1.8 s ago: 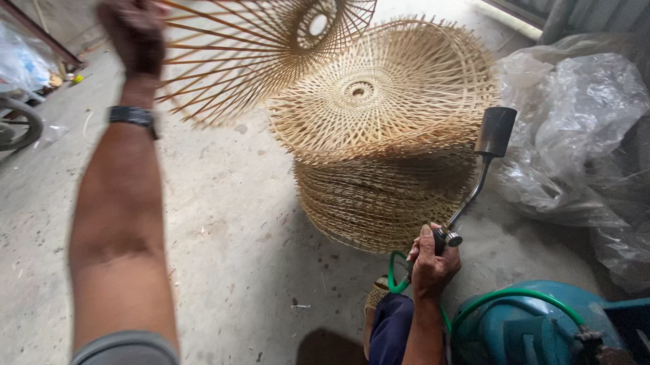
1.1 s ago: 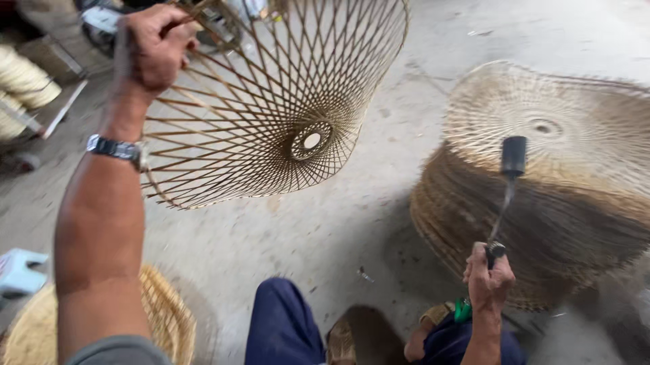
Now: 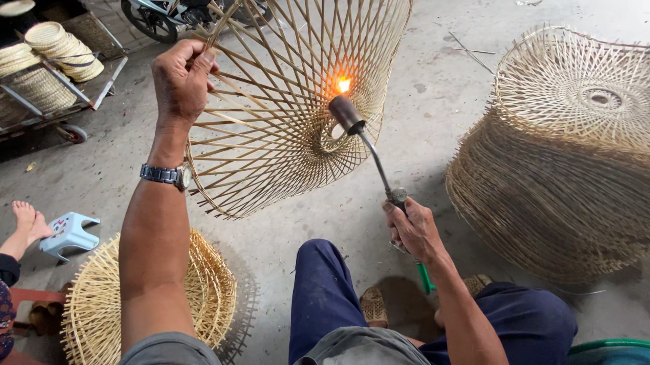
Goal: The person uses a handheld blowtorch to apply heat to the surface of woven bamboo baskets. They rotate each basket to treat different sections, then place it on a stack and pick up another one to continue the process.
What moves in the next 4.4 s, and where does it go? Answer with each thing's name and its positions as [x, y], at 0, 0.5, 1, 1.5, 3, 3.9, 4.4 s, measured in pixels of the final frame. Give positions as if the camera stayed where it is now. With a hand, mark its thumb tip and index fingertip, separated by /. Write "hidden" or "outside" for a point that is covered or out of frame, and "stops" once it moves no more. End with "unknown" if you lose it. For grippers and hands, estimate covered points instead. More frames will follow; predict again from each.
woven bamboo basket: [305, 106] [325, 100] [348, 97] [364, 102] [379, 100] [364, 108] [334, 114]
gas blowtorch with green hose: [381, 170] [380, 160] [376, 149] [388, 160] [384, 172] [466, 108] [482, 112]
left hand: [212, 48]/[215, 53] [240, 52]/[244, 58] [267, 74]/[267, 79] [287, 93]/[288, 96] [300, 110]/[300, 111] [280, 107]/[278, 111] [240, 100]/[240, 104]
right hand: [388, 204]/[391, 218] [385, 197]/[391, 213] [382, 191]/[390, 208] [389, 196]/[393, 215] [387, 211]/[390, 230] [456, 153]/[457, 175] [481, 155]/[481, 176]

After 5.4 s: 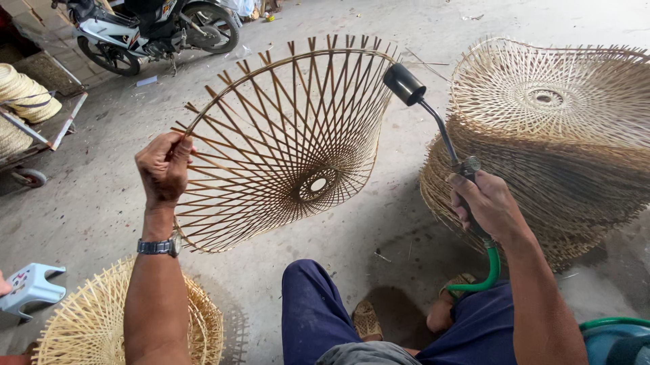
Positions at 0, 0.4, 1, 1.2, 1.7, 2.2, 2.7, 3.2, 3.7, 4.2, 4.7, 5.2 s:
woven bamboo basket: [289, 144] [279, 146] [265, 142] [261, 143] [253, 141] [249, 138] [246, 137] [252, 134] [254, 129] [260, 125] [260, 115] [262, 111]
gas blowtorch with green hose: [446, 140] [460, 140] [460, 138] [454, 143] [452, 164] [458, 180] [445, 199] [442, 202] [430, 206] [431, 205] [423, 207] [402, 213]
left hand: [190, 136]/[189, 137] [153, 147]/[154, 148] [116, 157]/[121, 161] [108, 161]/[110, 164] [95, 168]/[97, 171] [85, 170]/[90, 174] [76, 172]/[82, 176] [84, 166]/[90, 170] [82, 156]/[93, 160] [90, 148]/[97, 149] [86, 135]/[93, 135] [85, 131]/[94, 129]
right hand: [454, 174]/[456, 195] [469, 175]/[463, 185] [470, 171]/[462, 182] [463, 174]/[463, 189] [460, 186]/[465, 204] [468, 204]/[470, 222] [458, 222]/[458, 235] [452, 226]/[452, 239] [440, 231]/[440, 243] [440, 232]/[437, 243] [431, 234]/[426, 244] [416, 237]/[413, 246]

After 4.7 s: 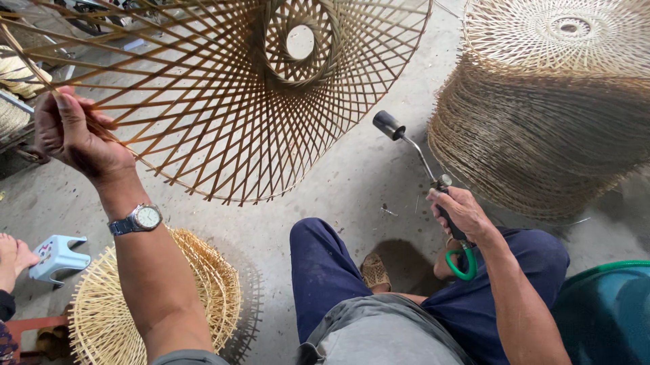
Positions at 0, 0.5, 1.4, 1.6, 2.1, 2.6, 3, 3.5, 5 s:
woven bamboo basket: [249, 69] [250, 64] [268, 64] [276, 64] [303, 62] [322, 64] [314, 70] [301, 76] [256, 77]
gas blowtorch with green hose: [427, 165] [405, 173] [387, 192] [381, 198] [372, 201] [388, 185] [407, 180] [391, 188] [387, 171]
left hand: [58, 95]/[66, 95] [55, 89]/[64, 87] [92, 71]/[99, 63] [110, 71]/[118, 64] [178, 74]/[185, 71] [204, 79]/[211, 79] [192, 83]/[196, 83] [170, 92]/[176, 91] [87, 56]/[95, 58]
right hand: [434, 194]/[429, 204] [419, 197]/[415, 207] [407, 221]/[402, 228] [403, 227]/[402, 236] [397, 229]/[392, 234] [410, 218]/[404, 225] [418, 215]/[425, 233] [409, 219]/[419, 236] [398, 201]/[406, 216]

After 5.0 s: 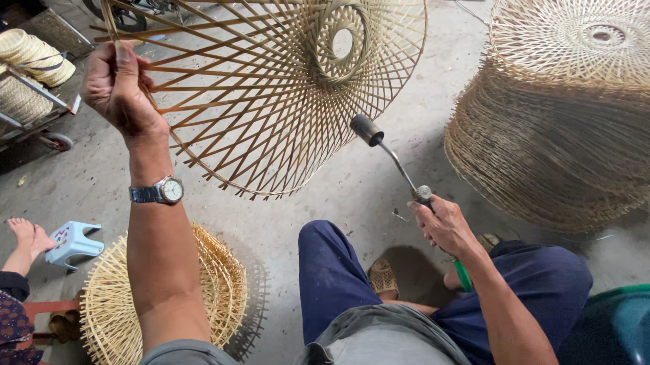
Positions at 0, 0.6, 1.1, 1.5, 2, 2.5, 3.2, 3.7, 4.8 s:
woven bamboo basket: [279, 73] [278, 75] [276, 86] [274, 86] [273, 90] [270, 96] [271, 94] [280, 92] [280, 90]
gas blowtorch with green hose: [404, 173] [429, 158] [437, 150] [440, 136] [452, 113] [448, 117] [439, 147] [417, 145] [425, 151]
left hand: [121, 45]/[127, 48] [113, 60]/[119, 63] [114, 82]/[119, 85] [116, 85]/[121, 90] [125, 93]/[130, 102] [126, 98]/[130, 103] [127, 98]/[131, 103] [143, 96]/[145, 98] [146, 99]/[147, 101]
right hand: [414, 204]/[421, 220] [432, 185]/[437, 206] [447, 178]/[452, 198] [444, 173]/[449, 193] [457, 142]/[459, 163] [451, 150]/[455, 168] [448, 180]/[451, 197] [430, 183]/[437, 201] [433, 188]/[427, 193]

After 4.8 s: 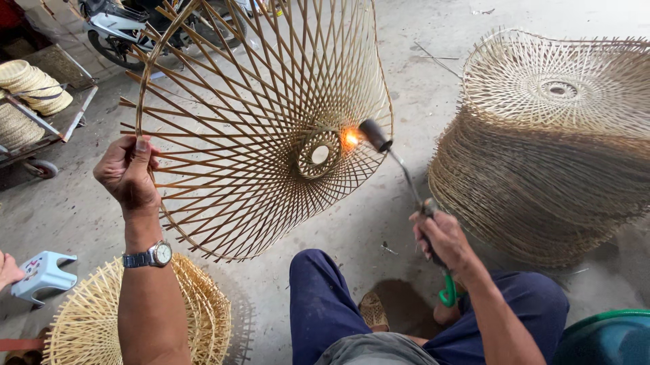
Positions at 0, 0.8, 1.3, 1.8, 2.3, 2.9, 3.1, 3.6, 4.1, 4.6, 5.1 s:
woven bamboo basket: [274, 130] [286, 130] [287, 127] [291, 130] [270, 113] [280, 119] [277, 119] [282, 119] [296, 114] [312, 112] [321, 111]
gas blowtorch with green hose: [410, 185] [431, 124] [438, 111] [414, 125] [394, 167] [396, 170] [405, 168] [411, 164] [370, 175] [368, 177] [412, 127]
left hand: [146, 139]/[147, 140] [164, 141]/[165, 140] [164, 140]/[166, 139] [165, 138]/[168, 140] [149, 134]/[156, 136] [152, 138]/[159, 140] [155, 139]/[161, 142] [158, 139]/[164, 139] [180, 131]/[186, 135] [198, 128]/[204, 130] [212, 128]/[217, 130]
right hand: [419, 220]/[413, 225] [435, 157]/[439, 179] [444, 143]/[445, 160] [429, 162]/[430, 173] [406, 203]/[416, 221] [405, 201]/[414, 221] [411, 202]/[415, 221] [414, 193]/[417, 210] [391, 208]/[398, 225] [378, 220]/[386, 234] [413, 167]/[418, 185]

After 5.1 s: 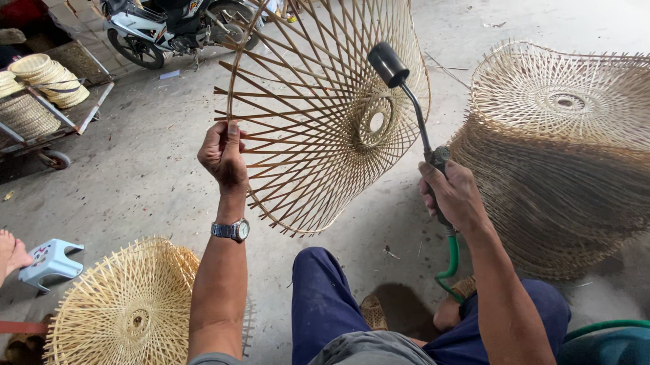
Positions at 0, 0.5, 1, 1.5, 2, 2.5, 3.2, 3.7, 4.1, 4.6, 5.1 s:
woven bamboo basket: [335, 112] [340, 111] [315, 100] [304, 109] [302, 116] [300, 115] [288, 117] [290, 116] [299, 124] [325, 122] [350, 153]
gas blowtorch with green hose: [422, 128] [370, 178] [406, 194] [387, 199] [364, 223] [385, 210] [410, 193] [405, 196] [428, 172] [444, 172] [424, 181]
left hand: [232, 124]/[237, 126] [241, 119]/[245, 121] [200, 96]/[207, 97] [181, 102]/[188, 104] [176, 102]/[183, 104] [171, 104]/[179, 105] [151, 110]/[157, 114] [155, 113]/[158, 117] [173, 117]/[175, 119] [229, 114]/[235, 118] [326, 140]/[326, 138]
right hand: [423, 166]/[427, 184] [387, 220]/[392, 233] [414, 234]/[419, 251] [410, 234]/[408, 241] [384, 255]/[385, 264] [400, 246]/[404, 262] [418, 225]/[422, 240] [418, 225]/[424, 242] [434, 206]/[436, 222] [433, 211]/[434, 210] [418, 217]/[423, 223]

